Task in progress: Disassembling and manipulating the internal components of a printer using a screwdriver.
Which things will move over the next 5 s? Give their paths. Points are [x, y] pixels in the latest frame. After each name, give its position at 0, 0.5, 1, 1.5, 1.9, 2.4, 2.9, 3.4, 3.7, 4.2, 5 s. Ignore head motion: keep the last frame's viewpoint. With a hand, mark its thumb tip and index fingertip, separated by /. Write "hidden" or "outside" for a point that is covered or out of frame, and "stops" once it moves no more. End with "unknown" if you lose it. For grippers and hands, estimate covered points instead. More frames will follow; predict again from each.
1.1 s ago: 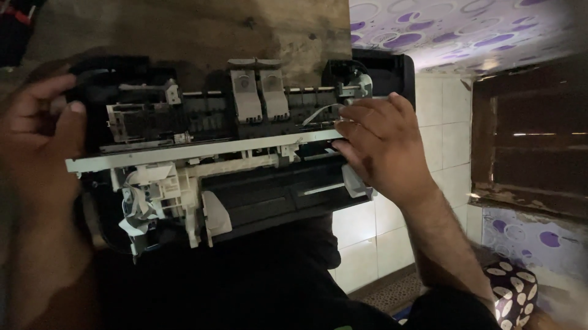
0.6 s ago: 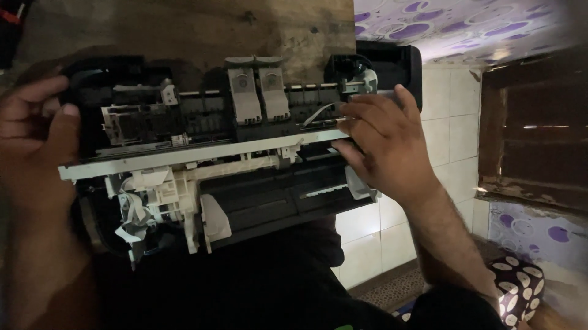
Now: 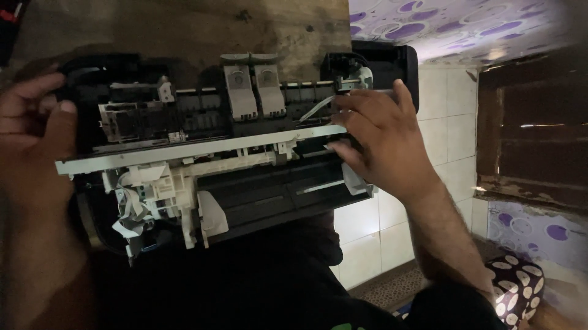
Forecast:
opened black printer chassis: [237, 144] [236, 140] [241, 139] [230, 147] [229, 146] [231, 145] [239, 137] [228, 146] [227, 146] [228, 144] [223, 144]
right hand: [328, 147]/[335, 120] [342, 150]/[345, 120] [258, 158]/[250, 136] [243, 134]/[238, 146] [250, 137]/[238, 135] [252, 164]/[243, 120] [219, 167]/[197, 122] [207, 153]/[183, 135] [201, 157]/[204, 148] [190, 146]/[198, 151] [202, 148]/[212, 150]

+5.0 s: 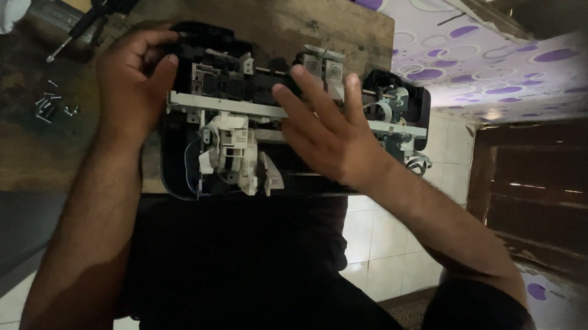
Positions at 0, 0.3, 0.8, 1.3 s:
right hand: [279, 119]/[287, 122] [280, 121]/[292, 126] [290, 119]/[294, 129] [274, 119]/[271, 104]

